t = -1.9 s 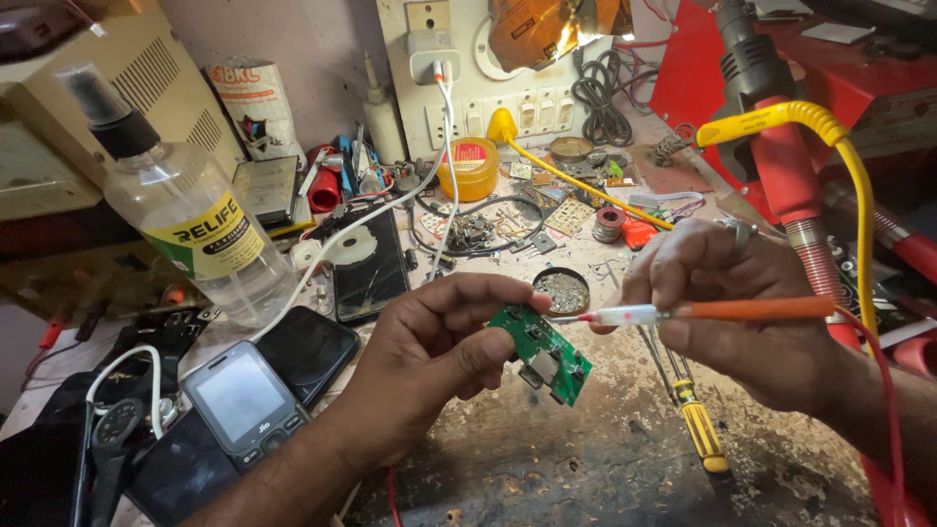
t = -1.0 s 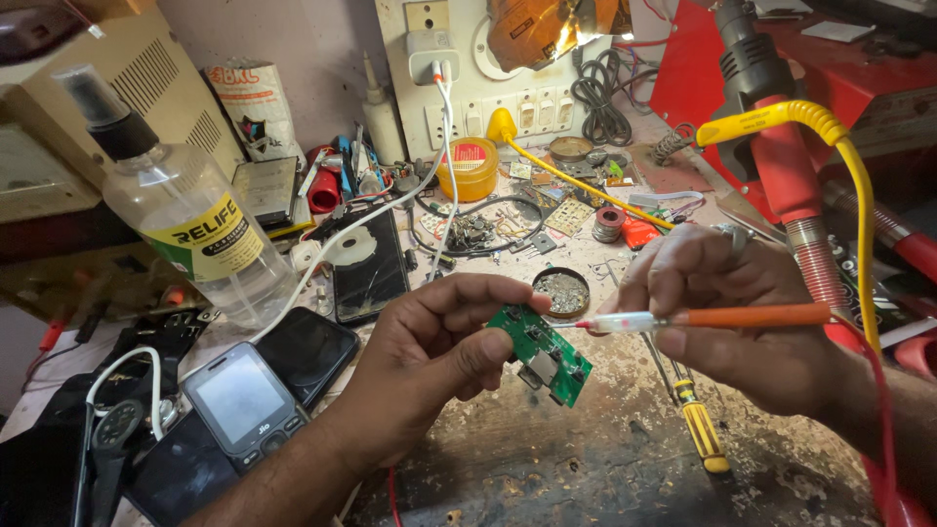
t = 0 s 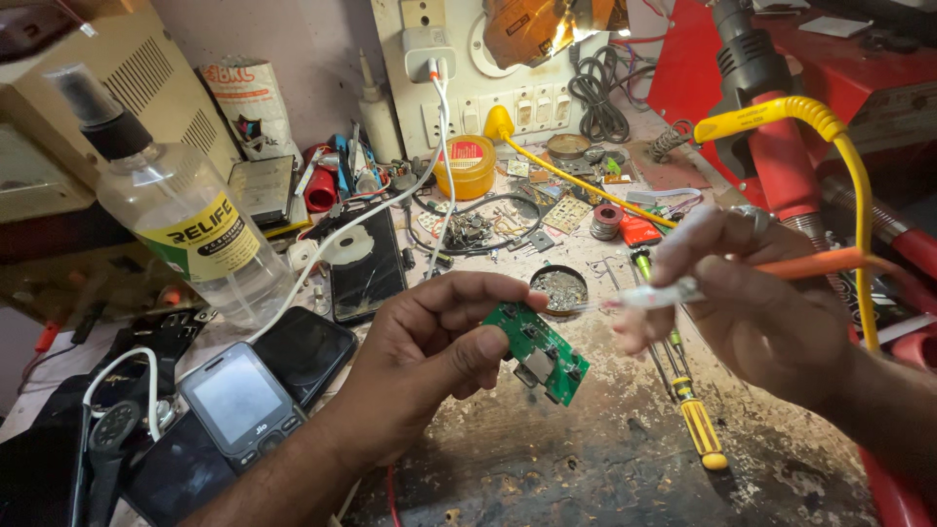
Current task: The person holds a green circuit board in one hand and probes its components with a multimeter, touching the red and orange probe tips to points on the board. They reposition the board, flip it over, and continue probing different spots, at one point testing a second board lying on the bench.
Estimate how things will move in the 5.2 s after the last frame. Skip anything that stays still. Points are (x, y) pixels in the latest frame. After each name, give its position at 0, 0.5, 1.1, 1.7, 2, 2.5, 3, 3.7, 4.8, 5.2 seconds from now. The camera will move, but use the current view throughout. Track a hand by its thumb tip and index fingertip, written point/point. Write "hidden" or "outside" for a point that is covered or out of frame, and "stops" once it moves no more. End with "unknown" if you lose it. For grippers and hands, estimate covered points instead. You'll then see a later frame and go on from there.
orange test probe with indicator light: (736, 278) (719, 288) (701, 299) (702, 299) (701, 289) (690, 292) (686, 300) (686, 302) (681, 304) (673, 308)
right hand: (707, 276)/(666, 273) (690, 323)/(667, 288) (670, 336)/(647, 312) (669, 335)/(647, 309) (694, 325)/(648, 309) (672, 335)/(637, 308) (663, 356)/(631, 323) (669, 346)/(635, 326) (653, 328)/(642, 296) (645, 333)/(633, 301)

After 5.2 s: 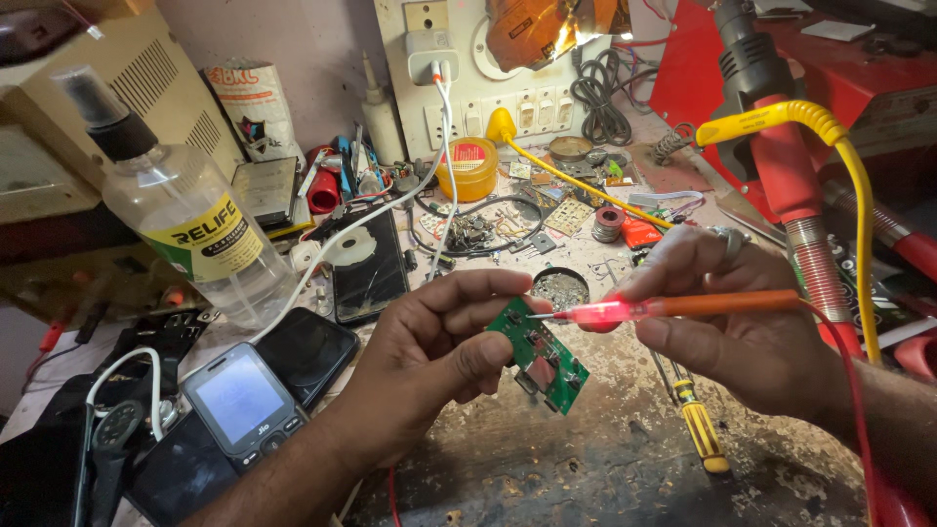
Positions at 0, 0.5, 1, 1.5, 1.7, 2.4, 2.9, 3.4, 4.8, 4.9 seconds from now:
orange test probe with indicator light: (676, 307) (678, 309) (677, 319) (710, 287) (714, 289) (707, 297) (707, 295) (704, 297) (715, 285) (732, 266)
right hand: (648, 332)/(636, 300) (652, 332)/(635, 303) (652, 345)/(632, 311) (678, 312)/(654, 296) (685, 306)/(656, 297) (682, 316)/(653, 304) (680, 314)/(654, 298) (676, 313)/(648, 301) (691, 295)/(652, 287) (699, 274)/(655, 271)

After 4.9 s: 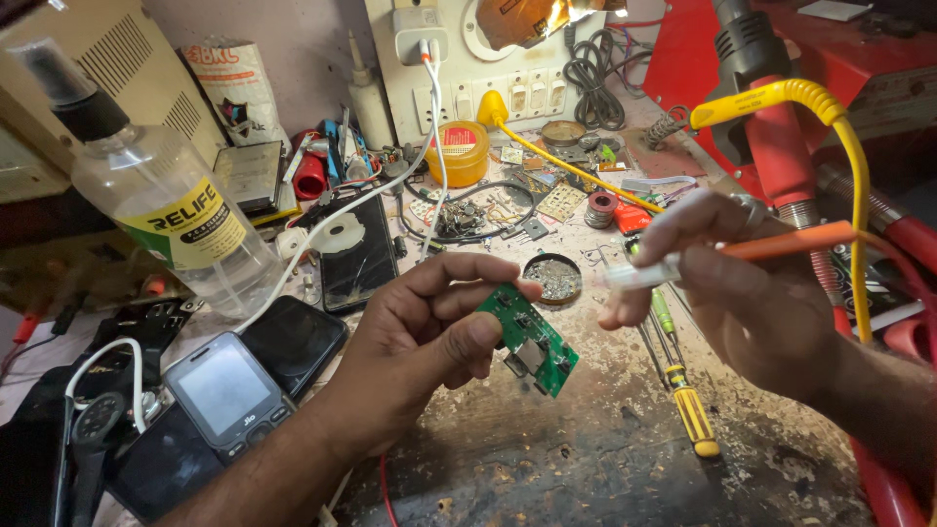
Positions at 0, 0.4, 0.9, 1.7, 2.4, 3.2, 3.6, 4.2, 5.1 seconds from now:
green circuit board: (529, 340) (531, 327) (555, 316) (542, 360) (542, 360) (460, 296) (451, 297) (430, 298) (430, 298)
green circuit board: hidden (671, 225) (671, 225) hidden hidden (546, 286) (535, 314) (535, 307) (531, 314)
orange test probe with indicator light: (728, 255) (640, 318) (626, 322) (684, 230) (681, 229) (656, 251) (636, 273) (648, 269) (663, 339)
left hand: (491, 322)/(507, 275) (499, 322)/(508, 272) (527, 328)/(513, 265) (477, 300)/(490, 266) (512, 341)/(505, 280) (470, 300)/(481, 259) (501, 312)/(509, 290) (488, 310)/(518, 293) (534, 343)/(540, 275)
right hand: (695, 263)/(650, 260) (594, 431)/(579, 303) (562, 364)/(560, 296) (648, 237)/(649, 216) (684, 220)/(686, 203) (611, 288)/(610, 251) (600, 316)/(596, 279) (606, 304)/(606, 268) (566, 389)/(582, 316)

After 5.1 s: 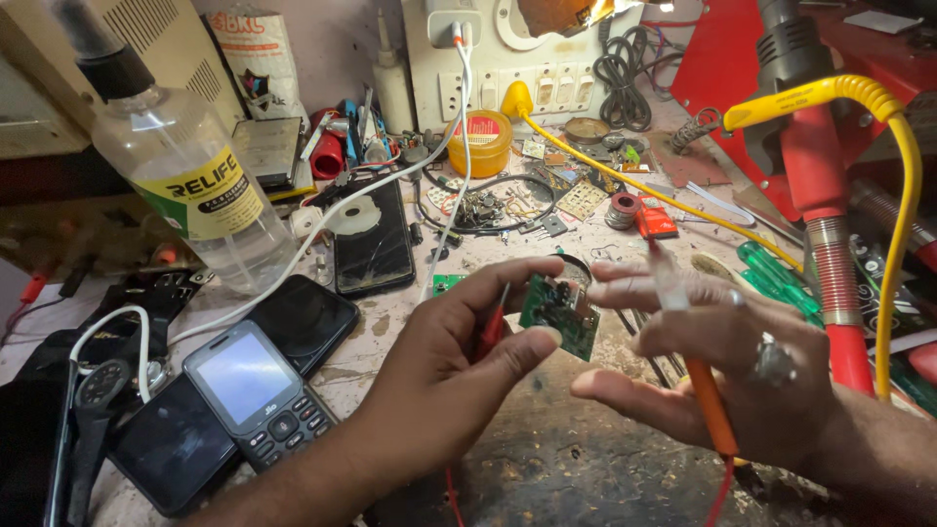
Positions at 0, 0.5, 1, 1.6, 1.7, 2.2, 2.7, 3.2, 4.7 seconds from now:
green circuit board: (559, 315) (590, 310) (562, 354) (563, 381) (563, 381) (559, 371) (552, 372) hidden (562, 375)
orange test probe with indicator light: (693, 351) (677, 305) (637, 349) (620, 344) (628, 340) (645, 337) (687, 381) (702, 359) (617, 365)
red test probe: (492, 325) (492, 330) (493, 334) (502, 382) (501, 378) (490, 381) (567, 384) (542, 344) (454, 324)
left hand: (557, 346)/(564, 275) (533, 317)/(553, 263) (492, 347)/(508, 320) (506, 403)/(508, 396) (509, 401)/(516, 391) (490, 406)/(509, 389) (558, 418)/(559, 396) (540, 370)/(599, 328) (513, 356)/(502, 356)
right hand: (583, 395)/(609, 321) (614, 328)/(624, 289) (599, 354)/(601, 340) (584, 356)/(586, 329) (585, 374)/(585, 323) (602, 363)/(581, 312) (615, 396)/(614, 361) (632, 363)/(639, 336) (574, 436)/(568, 341)

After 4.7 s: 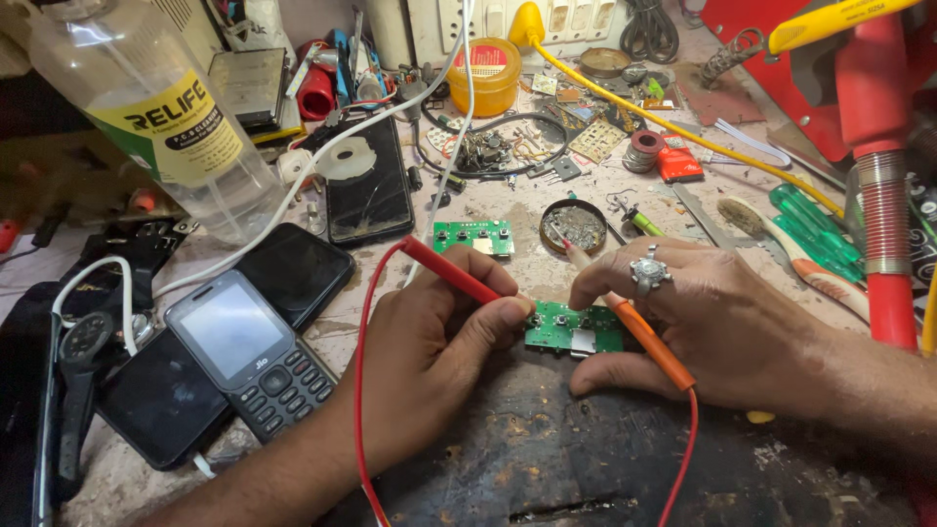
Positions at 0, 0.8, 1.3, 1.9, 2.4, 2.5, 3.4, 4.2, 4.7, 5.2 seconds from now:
orange test probe with indicator light: (632, 319) (757, 246) (754, 284) (738, 282) (722, 280) (715, 278) (672, 218) (665, 238) (670, 241) (676, 238)
red test probe: (457, 275) (310, 254) (443, 305) (456, 322) (453, 319) (452, 319) (457, 328) (467, 336) stops
left hand: (520, 309)/(507, 309) (387, 222)/(391, 211) (508, 318)/(506, 311) (518, 328)/(507, 325) (514, 329)/(502, 325) (512, 329)/(503, 325) (517, 340)/(512, 333) stops
right hand: (582, 392)/(579, 293) (669, 267)/(659, 242) (670, 323)/(658, 303) (658, 327)/(666, 303) (640, 325)/(640, 309) (637, 321)/(640, 304) (638, 258)/(621, 264) (636, 290)/(623, 292) (639, 297)/(621, 294) (649, 297)/(629, 291)

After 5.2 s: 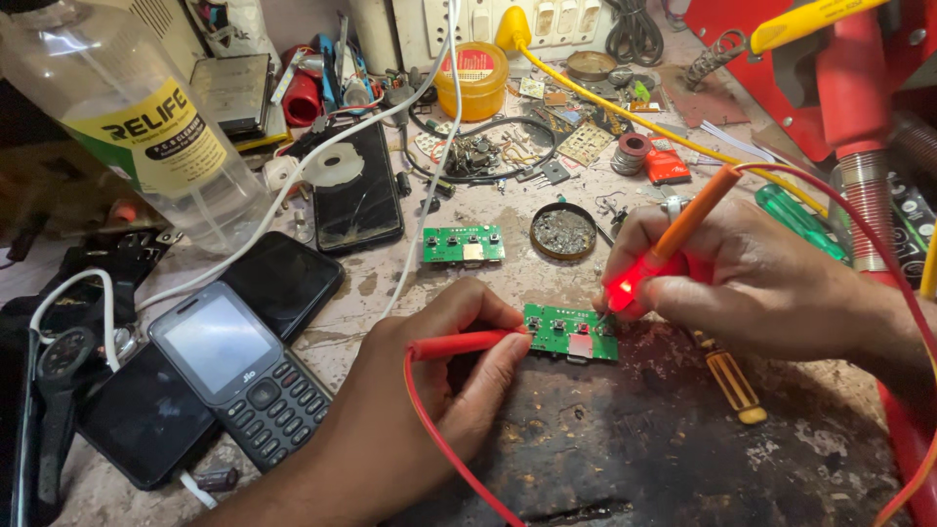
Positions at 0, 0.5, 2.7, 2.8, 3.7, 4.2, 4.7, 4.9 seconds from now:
orange test probe with indicator light: (671, 240) (667, 233) (658, 229) (658, 229) (653, 235) stops
right hand: (645, 299)/(624, 294) (641, 284)/(622, 293) (625, 269)/(604, 276) (630, 273)/(608, 280) (623, 271)/(593, 269) stops

